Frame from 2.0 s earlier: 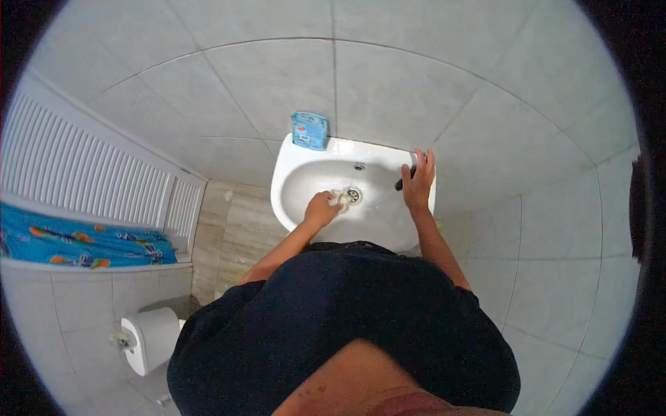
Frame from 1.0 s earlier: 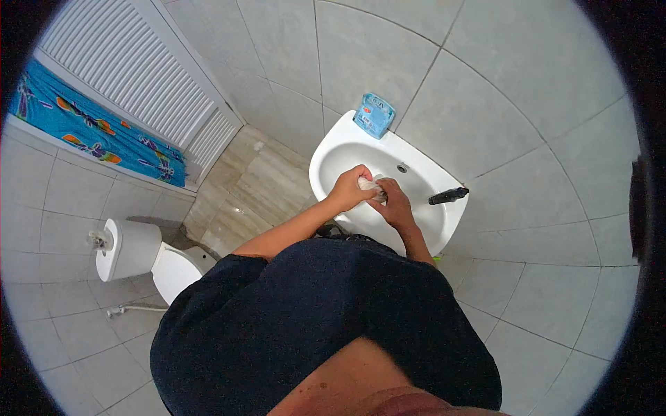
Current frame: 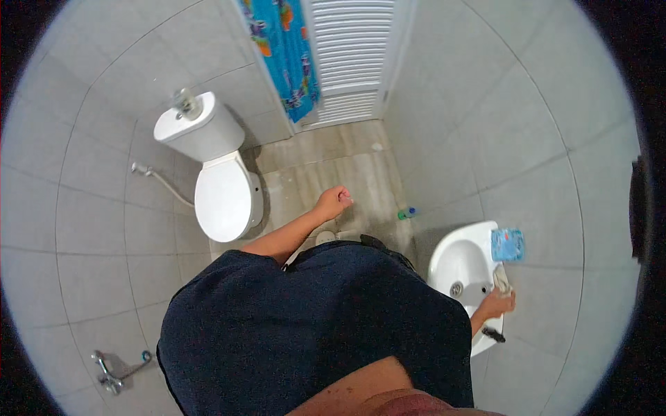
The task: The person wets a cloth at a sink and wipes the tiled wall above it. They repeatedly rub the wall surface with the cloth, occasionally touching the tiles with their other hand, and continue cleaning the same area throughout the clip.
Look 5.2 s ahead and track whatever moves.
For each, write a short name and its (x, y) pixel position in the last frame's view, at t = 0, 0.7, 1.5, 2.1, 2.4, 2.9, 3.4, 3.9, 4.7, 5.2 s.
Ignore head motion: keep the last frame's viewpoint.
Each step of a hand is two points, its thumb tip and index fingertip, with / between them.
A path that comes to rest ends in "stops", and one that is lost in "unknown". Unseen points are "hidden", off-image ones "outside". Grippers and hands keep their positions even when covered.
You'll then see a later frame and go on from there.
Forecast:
clear plastic jar: (186, 103) (186, 103) (185, 104) (238, 70) (318, 82) (413, 213) (438, 291) (448, 312) (461, 323) (465, 328)
gray and white soapy cloth: hidden (190, 108) (191, 107) (241, 74) (317, 79) (410, 206) (439, 283) (451, 294) (461, 313) (463, 317)
left hand: (351, 203)/(346, 197) (262, 156)/(254, 154) (177, 109)/(179, 114) (230, 84)/(225, 74) (300, 99)/(306, 81) (404, 169)/(417, 195) (454, 258)/(448, 275) (472, 284)/(461, 298) (478, 298)/(472, 310) (480, 303)/(474, 311)
right hand: (499, 288)/(512, 291) (455, 176)/(466, 170) (380, 113)/(385, 105) (296, 98)/(303, 88) (329, 101)/(342, 89) (418, 245)/(434, 234) (425, 312)/(446, 306) (441, 287)/(446, 289) (453, 316)/(464, 306) (461, 324)/(463, 315)

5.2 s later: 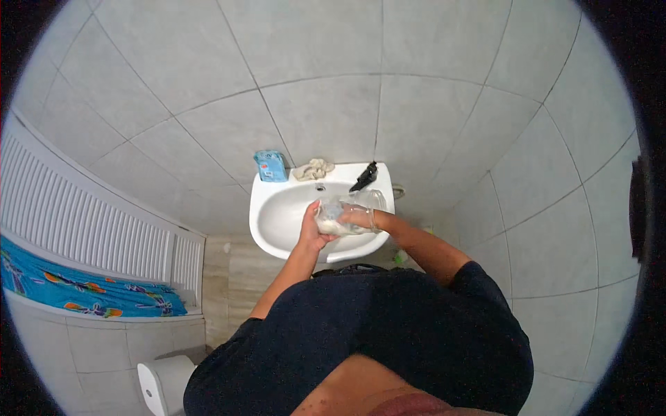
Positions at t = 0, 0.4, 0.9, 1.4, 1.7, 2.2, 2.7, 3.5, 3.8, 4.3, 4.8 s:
clear plastic jar: (349, 213) (342, 206) (331, 198) (315, 204) (318, 207) (322, 204) (318, 211) (315, 205) stops
gray and white soapy cloth: (335, 216) (337, 209) outside (409, 22) outside (432, 65) (336, 210) (322, 219) (350, 113) outside outside
left hand: (316, 201)/(333, 203) (312, 195)/(328, 200) (301, 202)/(322, 204) (285, 209)/(305, 208) (290, 210)/(308, 211) (297, 206)/(313, 212) (302, 212)/(317, 214) (300, 205)/(305, 209) (301, 205)/(300, 207) (296, 197)/(286, 191) (385, 90)/(413, 107)
right hand: (338, 222)/(340, 214) (344, 214)/(341, 201) outside (386, 22)/outside outside (418, 71)/(424, 52) (335, 217)/(330, 195) (321, 226)/(316, 205) (352, 125)/(355, 92) outside outside

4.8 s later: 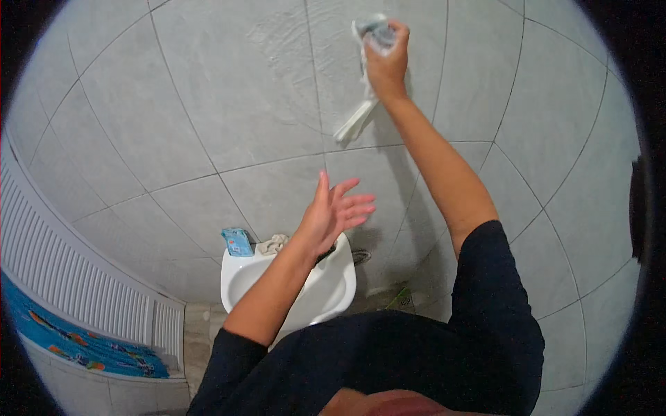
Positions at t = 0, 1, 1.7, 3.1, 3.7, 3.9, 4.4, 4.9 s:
gray and white soapy cloth: (376, 42) (379, 126) (363, 23) outside outside outside outside outside
left hand: (321, 173)/(355, 183) (348, 131)/(336, 108) (303, 119)/(279, 77) (311, 117)/(292, 79) (303, 119)/(289, 83) (299, 118)/(284, 84) (298, 119)/(283, 84) (295, 97)/(282, 65)
right hand: (362, 38)/(385, 24) (384, 112)/(391, 99) (355, 28)/(346, 5) outside outside outside outside outside

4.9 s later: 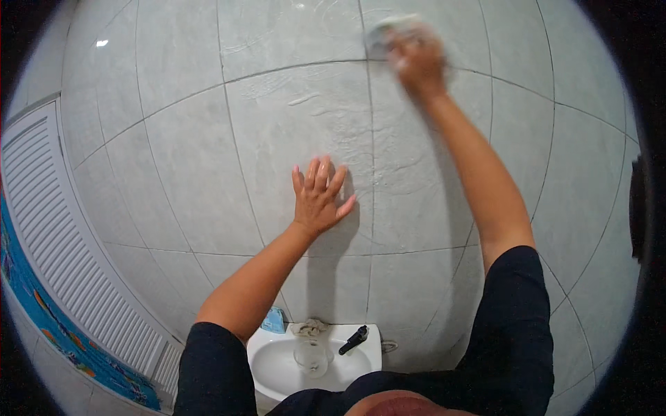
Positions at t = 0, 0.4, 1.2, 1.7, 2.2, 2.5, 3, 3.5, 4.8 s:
gray and white soapy cloth: (403, 40) (448, 43) (453, 112) (403, 62) (442, 25) (430, 44) (338, 48) (381, 40) (481, 28)
left hand: (353, 199)/(345, 167) (420, 174)/(418, 163) (410, 98)/(389, 94) (375, 151)/(364, 114) unknown
right hand: (393, 50)/(388, 32) (425, 41)/(429, 26) (445, 124)/(444, 106) (393, 73)/(390, 59) (422, 20)/(423, 7) (422, 53)/(421, 33) (338, 62)/(328, 40) (373, 32)/(374, 18) (476, 24)/(475, 15)

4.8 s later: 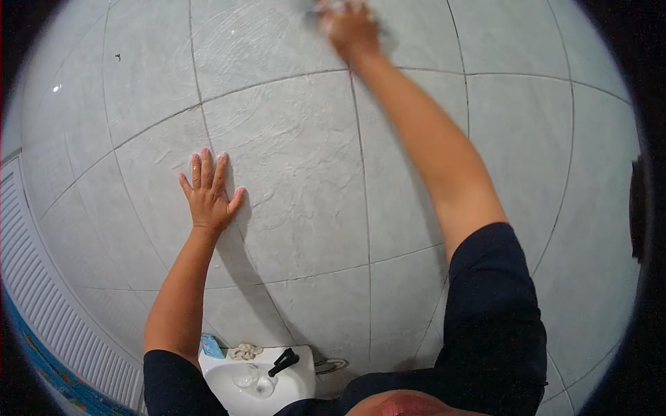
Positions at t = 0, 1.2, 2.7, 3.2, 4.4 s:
gray and white soapy cloth: (343, 19) (451, 36) (368, 141) (359, 203) (377, 250)
right hand: (335, 17)/(335, 6) (437, 25)/(438, 11) (352, 136)/(349, 125) (350, 204)/(347, 197) (364, 253)/(361, 248)

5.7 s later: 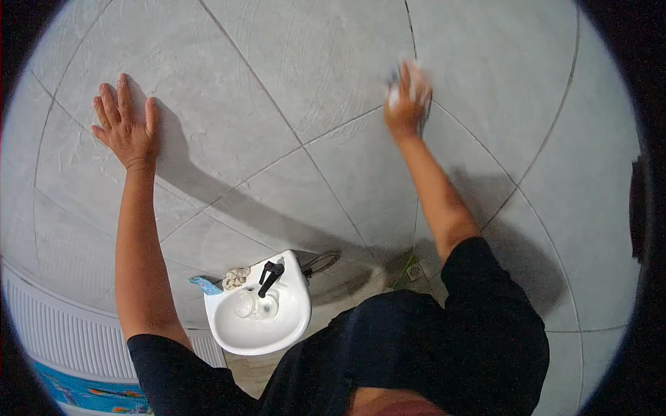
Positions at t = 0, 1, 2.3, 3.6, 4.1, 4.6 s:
gray and white soapy cloth: (406, 85) outside outside (68, 119) (51, 103) (38, 114)
left hand: (153, 96)/(125, 75) (161, 93)/(132, 72) (98, 164)/(77, 159) (132, 208)/(83, 201) (136, 217)/(86, 196) (136, 217)/(89, 194)
right hand: (394, 87)/(402, 62) outside (147, 3)/outside (73, 127)/(57, 129) (57, 117)/(46, 112) (44, 126)/(34, 123)

